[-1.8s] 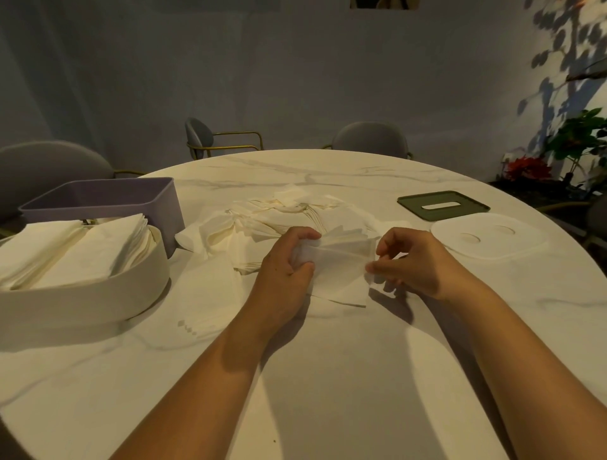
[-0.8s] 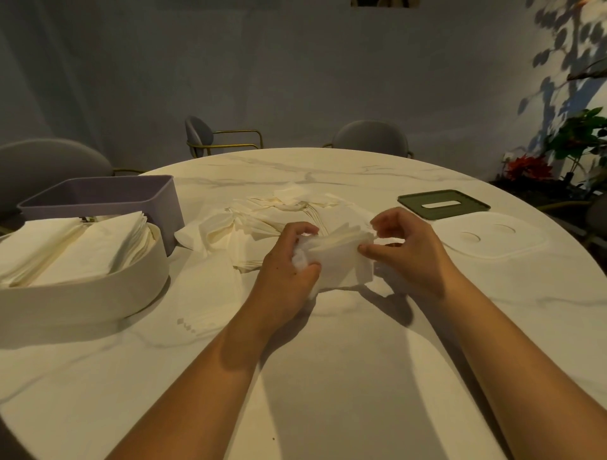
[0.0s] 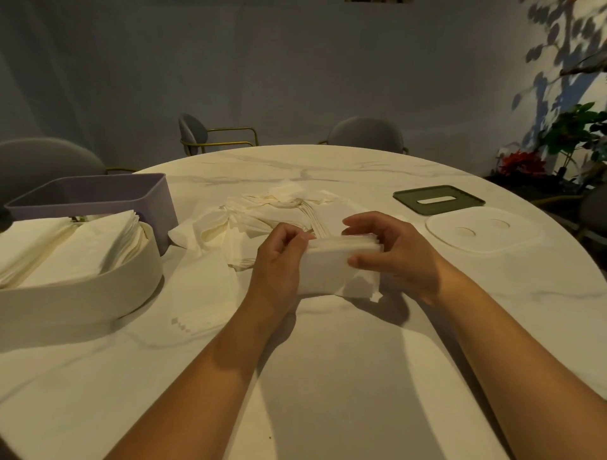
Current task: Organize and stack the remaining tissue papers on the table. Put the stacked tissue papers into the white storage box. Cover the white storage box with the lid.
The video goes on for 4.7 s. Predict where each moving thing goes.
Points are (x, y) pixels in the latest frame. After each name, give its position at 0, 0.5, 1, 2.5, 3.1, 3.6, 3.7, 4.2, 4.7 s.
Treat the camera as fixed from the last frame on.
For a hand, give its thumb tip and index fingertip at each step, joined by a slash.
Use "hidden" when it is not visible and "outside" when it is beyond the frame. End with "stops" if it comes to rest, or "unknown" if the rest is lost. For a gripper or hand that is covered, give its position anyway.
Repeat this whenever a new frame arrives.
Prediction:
stack of white tissues: (337, 267) (330, 267) (336, 261) (100, 219) (103, 238) (120, 251) (120, 251) (113, 242) (106, 234)
left hand: (305, 231)/(311, 239) (289, 225)/(295, 233) (319, 269)/(314, 219) (51, 209)/(57, 176) (59, 235)/(94, 205) (86, 271)/(113, 236) (83, 270)/(112, 233) (175, 214)/(195, 186) (351, 231)/(353, 233)
right hand: (342, 258)/(342, 222) (339, 267)/(338, 222) (333, 270)/(336, 214) (73, 224)/(93, 224) (73, 231)/(94, 203) (87, 270)/(105, 239) (89, 269)/(105, 238) (192, 247)/(197, 234) (378, 259)/(378, 261)

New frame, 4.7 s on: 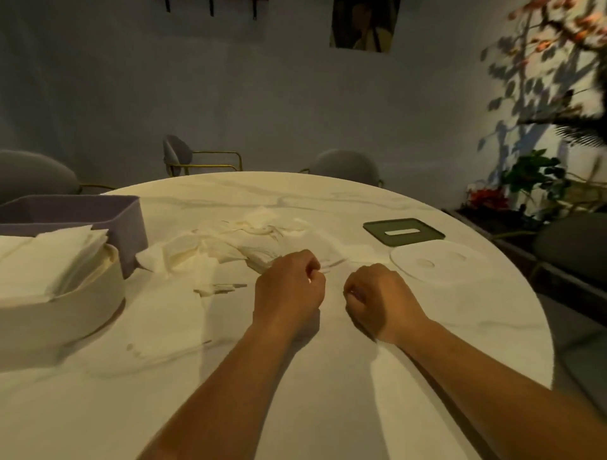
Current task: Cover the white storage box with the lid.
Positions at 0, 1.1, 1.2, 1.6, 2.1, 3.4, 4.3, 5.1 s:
white oval lid with two holes: (442, 261) (369, 291) (369, 291) (358, 270) (344, 245) (20, 251) (39, 263) (58, 271)
left hand: (316, 261)/(319, 263) (326, 281)/(317, 270) (324, 283)/(314, 267) (301, 264)/(296, 244) (281, 236)/(281, 224) outside outside outside
right hand: (343, 289)/(343, 290) (399, 270)/(406, 258) (412, 281)/(424, 275) (414, 264)/(416, 248) (405, 240)/(405, 229) (116, 236)/(105, 230) (93, 233)/(101, 232) (111, 241)/(118, 233)

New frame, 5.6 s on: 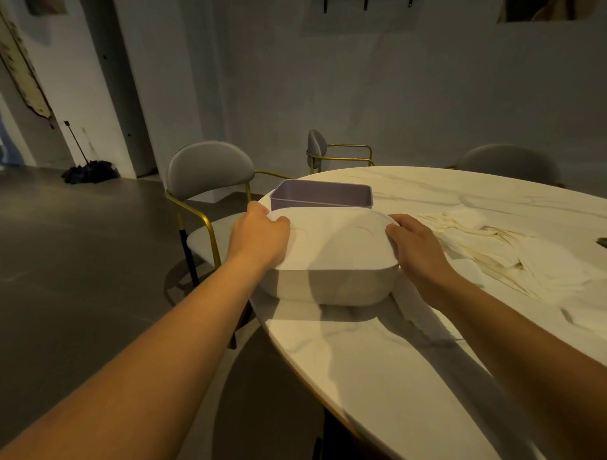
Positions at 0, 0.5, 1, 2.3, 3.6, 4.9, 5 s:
white oval lid with two holes: (329, 238) (330, 235) (331, 238) (321, 241) (321, 243) (321, 249) (321, 249)
left hand: (280, 212)/(269, 207) (277, 209)/(274, 201) (286, 220)/(287, 213) (294, 206)/(292, 202) (295, 214)/(294, 214) (317, 222)/(313, 210) (317, 221)/(312, 212)
right hand: (387, 217)/(379, 216) (386, 214)/(374, 213) (371, 224)/(363, 225) (332, 208)/(337, 207) (335, 213)/(339, 225) (318, 224)/(320, 222) (316, 223)/(319, 220)

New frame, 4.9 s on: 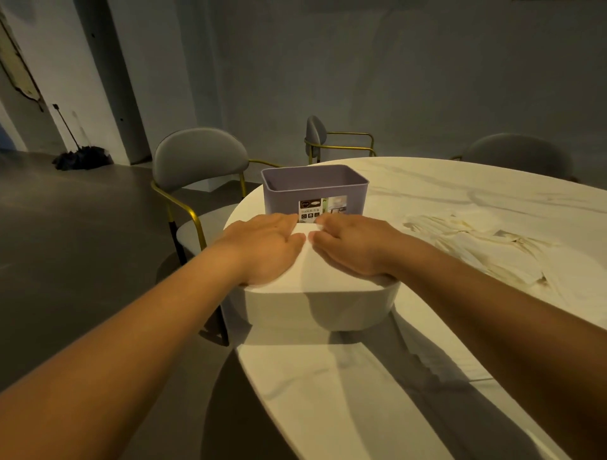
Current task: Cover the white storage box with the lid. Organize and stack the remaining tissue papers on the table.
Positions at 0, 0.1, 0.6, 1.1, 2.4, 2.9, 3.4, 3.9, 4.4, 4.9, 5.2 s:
white oval lid with two holes: (311, 259) (311, 259) (311, 255) (311, 257) (308, 227) (302, 208) hidden hidden hidden (304, 205) (304, 205)
white oval storage box: (313, 305) (313, 305) (314, 304) (312, 303) (314, 264) (313, 241) hidden hidden hidden (333, 232) (333, 232)
purple plastic box: (315, 193) (315, 193) (315, 193) (315, 193) (341, 180) (381, 145) (318, 230) (295, 281) (273, 281) stops
stack of white tissues: (441, 341) (441, 341) (441, 341) (441, 341) (441, 341) (441, 341) (441, 341) (469, 329) (495, 317) (519, 306) (605, 298)
left hand: (307, 228)/(303, 212) (306, 227)/(302, 214) (257, 210)/(249, 200) (258, 239)/(260, 254) (305, 259)/(309, 217) (301, 249)/(301, 209) (214, 188)/(262, 210) (244, 250)/(220, 214) (481, 295)/(476, 264) (479, 285)/(494, 264) (498, 270)/(522, 258)
right hand: (307, 230)/(311, 225) (305, 229)/(310, 223) (358, 195)/(355, 186) (357, 241)/(361, 238) (366, 193)/(359, 187) (398, 155)/(397, 138) (355, 254)/(352, 219) (359, 280)/(354, 243) (426, 347)/(426, 323) (553, 324)/(543, 298) outside/(606, 288)

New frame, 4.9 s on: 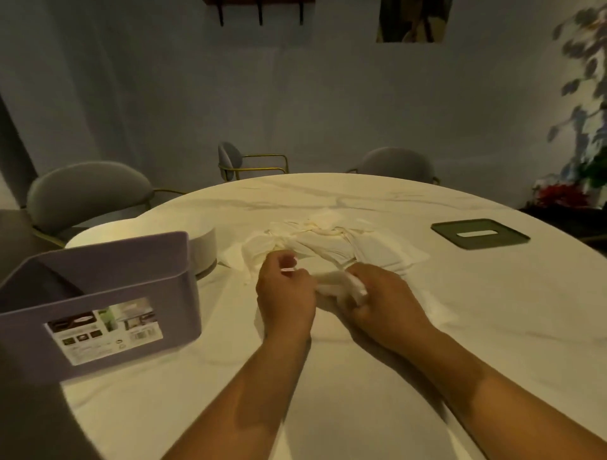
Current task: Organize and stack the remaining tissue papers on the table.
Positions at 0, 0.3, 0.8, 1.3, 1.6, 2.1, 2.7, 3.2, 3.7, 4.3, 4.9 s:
stack of white tissues: (334, 283) (385, 265) (325, 266) (325, 272) (331, 277) (348, 288) (330, 282) (334, 282) (331, 283) (327, 283) (346, 284)
folded white tissue: hidden hidden (374, 281) (401, 295) (403, 265) (430, 248) hidden hidden hidden hidden hidden
folded white tissues: hidden hidden hidden hidden hidden hidden (382, 251) (382, 251) (387, 253) (409, 252) (353, 267)
folded white tissue: hidden hidden hidden hidden hidden hidden hidden hidden (393, 296) (393, 296) (376, 291)
left hand: (291, 271)/(296, 252) (305, 256)/(312, 244) (325, 249)/(341, 247) (308, 244)/(334, 245) (324, 248)/(355, 256) (341, 248)/(367, 263) (302, 246)/(344, 254) (309, 244)/(347, 257) (307, 242)/(347, 258) (305, 242)/(342, 254) (333, 236)/(366, 246)
right hand: (341, 290)/(337, 272) (398, 253)/(374, 257) (362, 258)/(351, 252) (394, 311)/(391, 292) (434, 261)/(426, 265) (422, 247)/(425, 242) (398, 258)/(395, 252) (389, 278)/(378, 270) (397, 246)/(406, 240) (435, 266)/(427, 258) (354, 273)/(343, 267)

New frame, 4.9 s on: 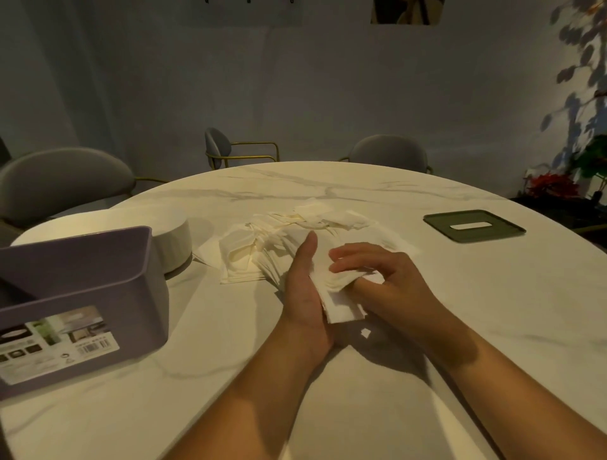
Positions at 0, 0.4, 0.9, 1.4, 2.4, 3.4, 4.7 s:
stack of white tissues: (330, 283) (303, 275) (309, 279) (332, 290) (307, 277) (315, 276) (318, 279)
folded white tissue: (363, 290) (352, 287) (381, 281) (341, 252) hidden hidden hidden
folded white tissues: hidden hidden hidden hidden (368, 250) (380, 240) hidden
folded white tissue: hidden hidden hidden hidden hidden (373, 273) (386, 256)
left hand: (314, 230)/(352, 242) (276, 238)/(314, 238) (278, 236)/(325, 250) (306, 231)/(361, 244) (280, 236)/(321, 245) (298, 235)/(328, 250) (308, 237)/(331, 248)
right hand: (338, 272)/(325, 266) (362, 278)/(339, 252) (391, 250)/(390, 257) (348, 265)/(338, 252) (375, 259)/(366, 242) (416, 245)/(406, 234) (402, 254)/(395, 267)

